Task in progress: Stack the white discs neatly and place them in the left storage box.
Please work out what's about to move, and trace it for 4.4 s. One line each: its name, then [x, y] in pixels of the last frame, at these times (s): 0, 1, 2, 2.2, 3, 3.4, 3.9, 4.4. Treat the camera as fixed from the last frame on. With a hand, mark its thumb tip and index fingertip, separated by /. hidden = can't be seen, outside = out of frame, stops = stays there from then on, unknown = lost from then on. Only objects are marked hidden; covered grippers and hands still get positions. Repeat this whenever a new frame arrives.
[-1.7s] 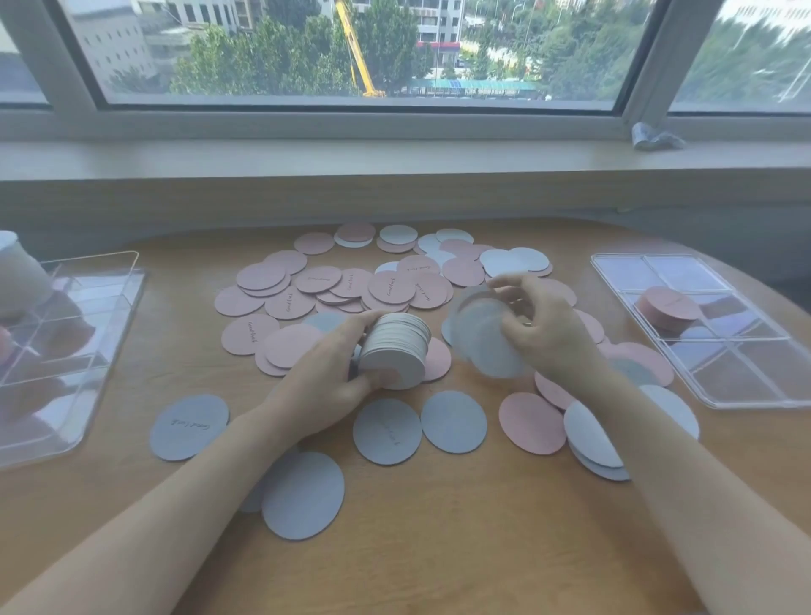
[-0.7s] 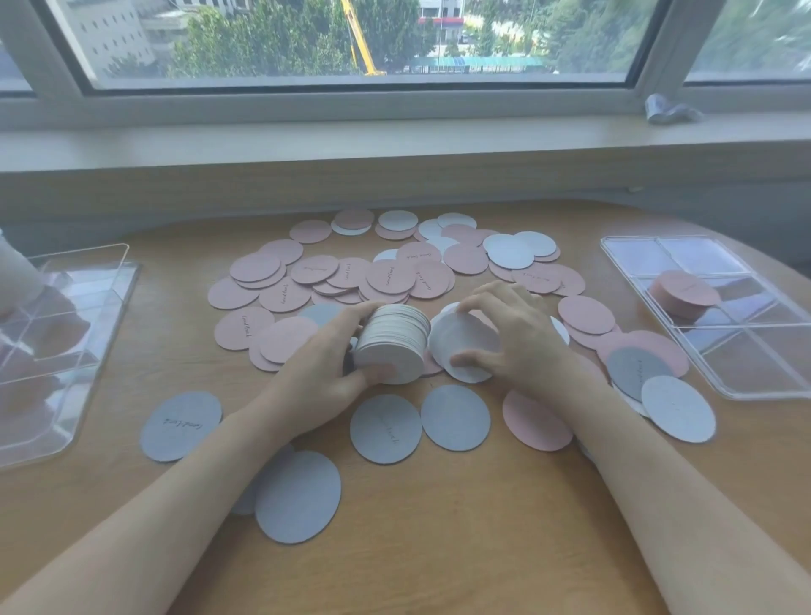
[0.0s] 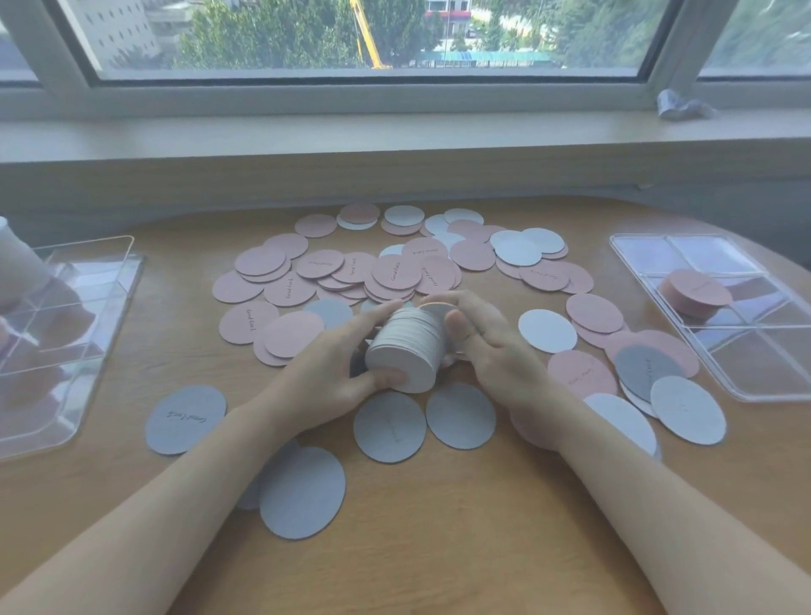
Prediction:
white disc: hidden [460, 313] [484, 316] [496, 293] [474, 316] [482, 308] hidden hidden
pink disc: hidden hidden [482, 339] [476, 335] [465, 362] [458, 378] stops
left hand: [403, 374]/[403, 300] [403, 373]/[391, 313] [404, 376]/[394, 315] [402, 377]/[394, 315] [401, 382]/[399, 321] [398, 375]/[396, 314] [410, 379]/[396, 291] [411, 384]/[402, 319]
right hand: [446, 308]/[420, 307] [466, 315]/[463, 318] [504, 287]/[504, 291] [524, 266]/[518, 278] [497, 281]/[485, 298] [511, 275]/[503, 293] [422, 338]/[415, 286] [459, 324]/[467, 286]

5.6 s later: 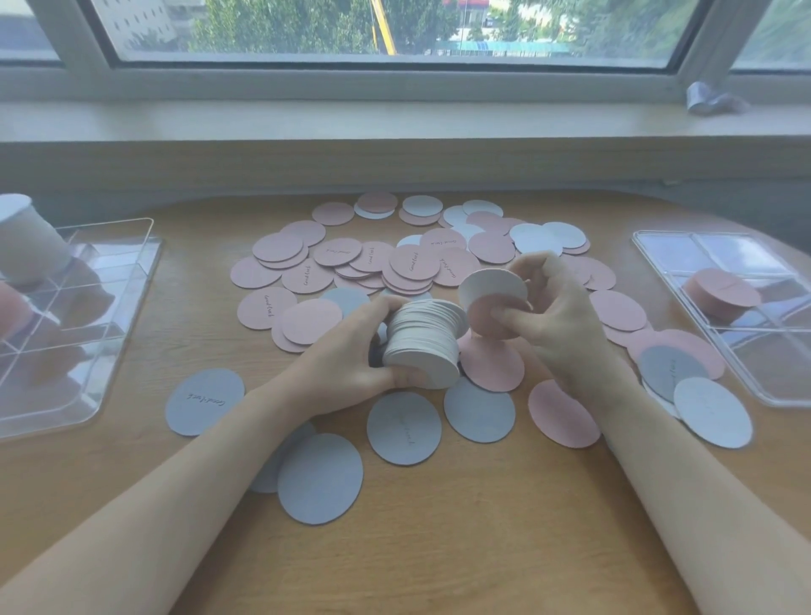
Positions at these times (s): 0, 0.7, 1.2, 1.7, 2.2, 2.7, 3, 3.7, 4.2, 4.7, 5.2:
stack of white discs: [424, 342] [425, 339] [425, 340] [425, 340] [426, 338] [425, 335] [426, 337] [429, 343] [437, 352] [441, 360] [445, 362]
pink disc: [497, 316] [496, 321] [503, 337] stops
white disc: [574, 324] [574, 324] [558, 323] [549, 304] [457, 302] hidden hidden hidden hidden hidden hidden
white disc: [645, 426] [645, 426] [645, 426] [645, 426] [645, 426] [645, 426] [645, 426] [645, 426] [649, 420] [468, 334] hidden
left hand: [425, 375]/[421, 311] [428, 373]/[424, 300] [428, 372]/[422, 296] [429, 374]/[422, 299] [429, 372]/[421, 290] [433, 365]/[407, 272] [434, 372]/[401, 264] [433, 381]/[420, 303] [438, 391]/[433, 309] [441, 401]/[441, 307] [443, 402]/[444, 307]
right hand: [495, 314]/[505, 280] [498, 309]/[483, 288] [566, 333]/[555, 301] [555, 289]/[562, 284] [470, 311]/[456, 296] [426, 360]/[447, 271] [420, 365]/[443, 274] [615, 425]/[610, 367] [628, 393]/[648, 381] [483, 318]/[474, 314] [626, 369]/[648, 344]

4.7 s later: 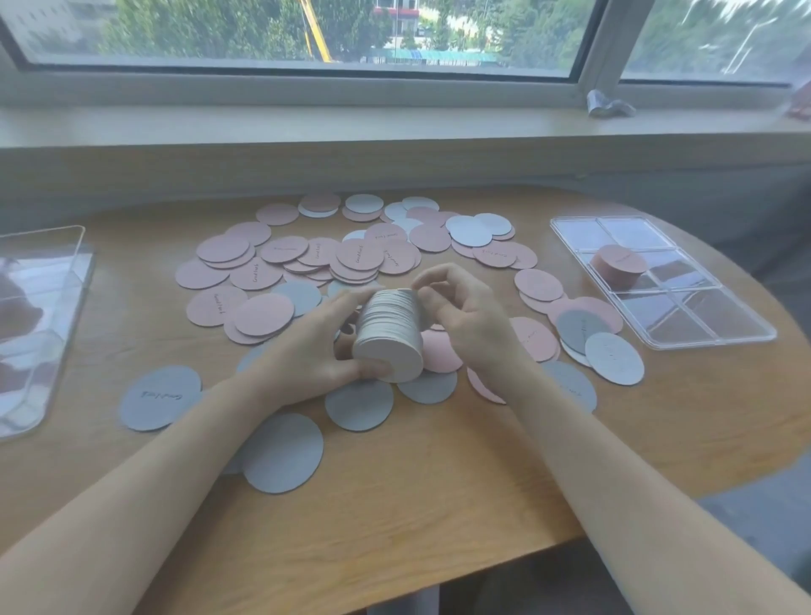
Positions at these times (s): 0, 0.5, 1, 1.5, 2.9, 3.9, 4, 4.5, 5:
stack of white discs: [389, 334] [392, 335] [391, 335] [390, 335] [391, 335] [362, 305] [362, 304] [358, 313] [350, 315]
white disc: [615, 359] [607, 352] [600, 346] [529, 310] [474, 262] hidden hidden hidden hidden
grey disc: [582, 330] [582, 330] [582, 330] [543, 317] [464, 311] [453, 305] stops
left hand: [391, 369]/[385, 288] [393, 369]/[388, 288] [392, 370]/[387, 287] [393, 370]/[387, 286] [391, 367]/[388, 285] [374, 332]/[342, 258] [369, 327]/[337, 254] [368, 346]/[357, 276] [360, 347]/[342, 280]
right hand: [423, 293]/[414, 291] [545, 328]/[561, 306] [572, 344]/[593, 337] [567, 293]/[545, 279] [516, 254]/[474, 238] [349, 297]/[344, 251] [345, 321]/[344, 251] [339, 344]/[341, 275] [347, 224]/[335, 223]

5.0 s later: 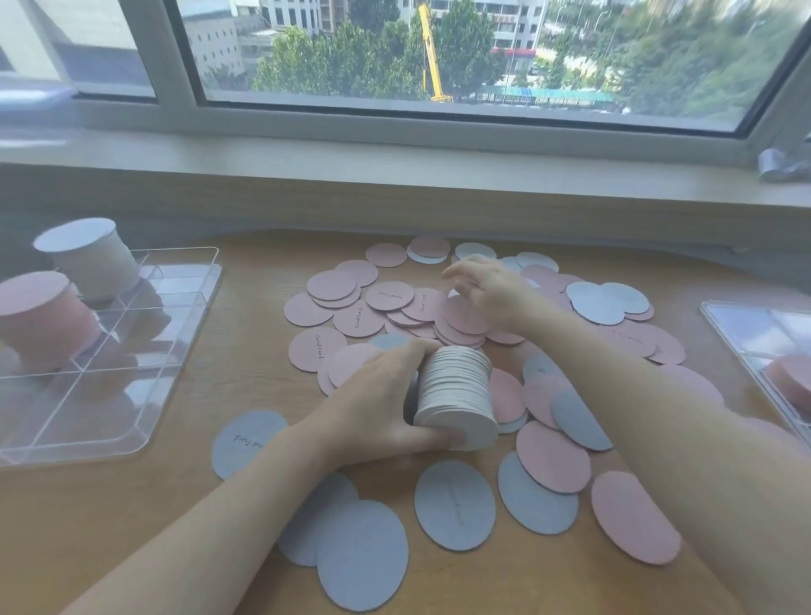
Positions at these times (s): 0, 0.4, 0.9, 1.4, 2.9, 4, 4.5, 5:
stack of white discs: [456, 397] [454, 399] [453, 395] [443, 367] [443, 367] [442, 363] [449, 368] [448, 367]
white disc: [470, 300] [474, 305] [500, 298] hidden hidden hidden hidden hidden
white disc: [531, 294] [531, 294] [531, 294] [531, 294] [501, 283] hidden hidden hidden
left hand: [462, 439]/[452, 353] [460, 443]/[451, 359] [459, 437]/[451, 355] [460, 409]/[430, 314] [457, 401]/[426, 300] [465, 403]/[421, 304] [466, 409]/[436, 313] [467, 410]/[439, 315]
right hand: [459, 281]/[445, 277] [479, 316]/[475, 292] [513, 296]/[526, 295] [460, 328]/[439, 321] [532, 272]/[522, 285] [450, 350]/[455, 300] [548, 292]/[551, 274] [579, 299]/[598, 296]

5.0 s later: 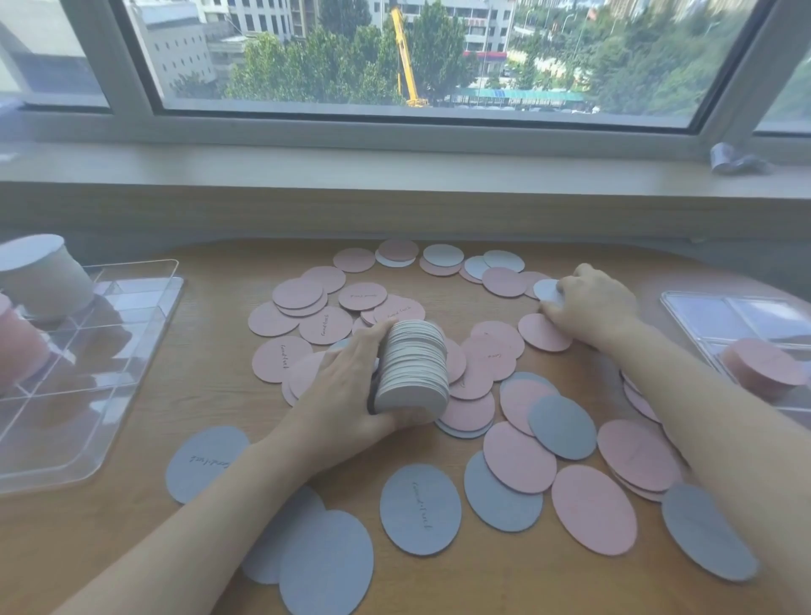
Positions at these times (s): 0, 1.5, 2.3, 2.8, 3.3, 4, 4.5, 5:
white disc: [588, 291] [588, 291] [577, 289] [497, 291] hidden hidden hidden hidden
white disc: [503, 260] [503, 260] [503, 260] [503, 260] [503, 260] [498, 259] [482, 258] [454, 280]
left hand: [431, 413]/[401, 319] [430, 412]/[395, 313] [427, 413]/[394, 310] [429, 414]/[396, 313] [430, 409]/[384, 304] [428, 418]/[398, 317] stops
right hand: [545, 295]/[564, 292] [408, 337]/[408, 297] [573, 291]/[582, 286] [524, 274]/[511, 274] [416, 346]/[411, 311] [487, 260]/[507, 253] [484, 252]/[498, 261] [480, 268]/[465, 265]

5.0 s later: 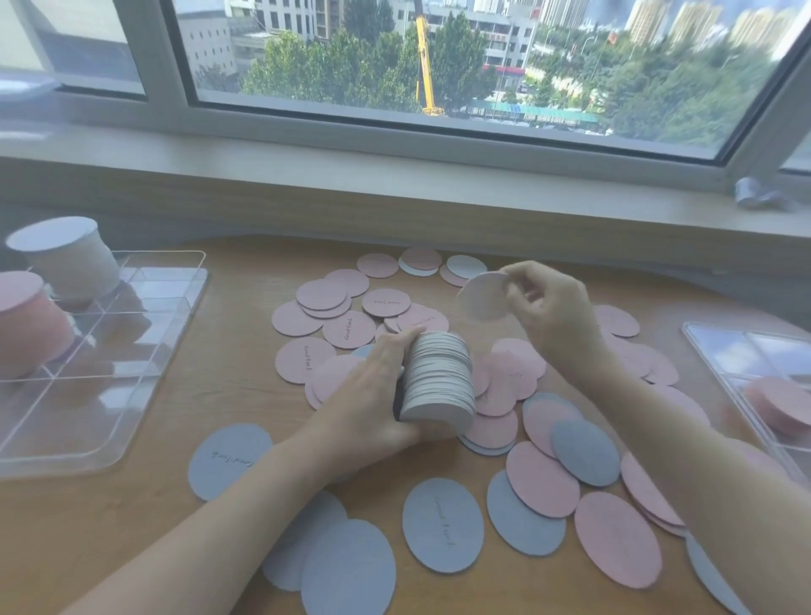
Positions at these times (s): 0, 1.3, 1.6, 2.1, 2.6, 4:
white disc: [465, 266] [463, 266] [458, 270] [441, 312] hidden hidden
white disc: [418, 271] [418, 271] [418, 271] [418, 271] [418, 271] [444, 312]
left hand: [455, 433]/[429, 327] [447, 428]/[416, 314] stops
right hand: [512, 285]/[497, 281] [462, 280]/[469, 266] [460, 276]/[471, 271] [472, 299]/[460, 298] [451, 338]/[433, 333] [480, 303]/[469, 306]

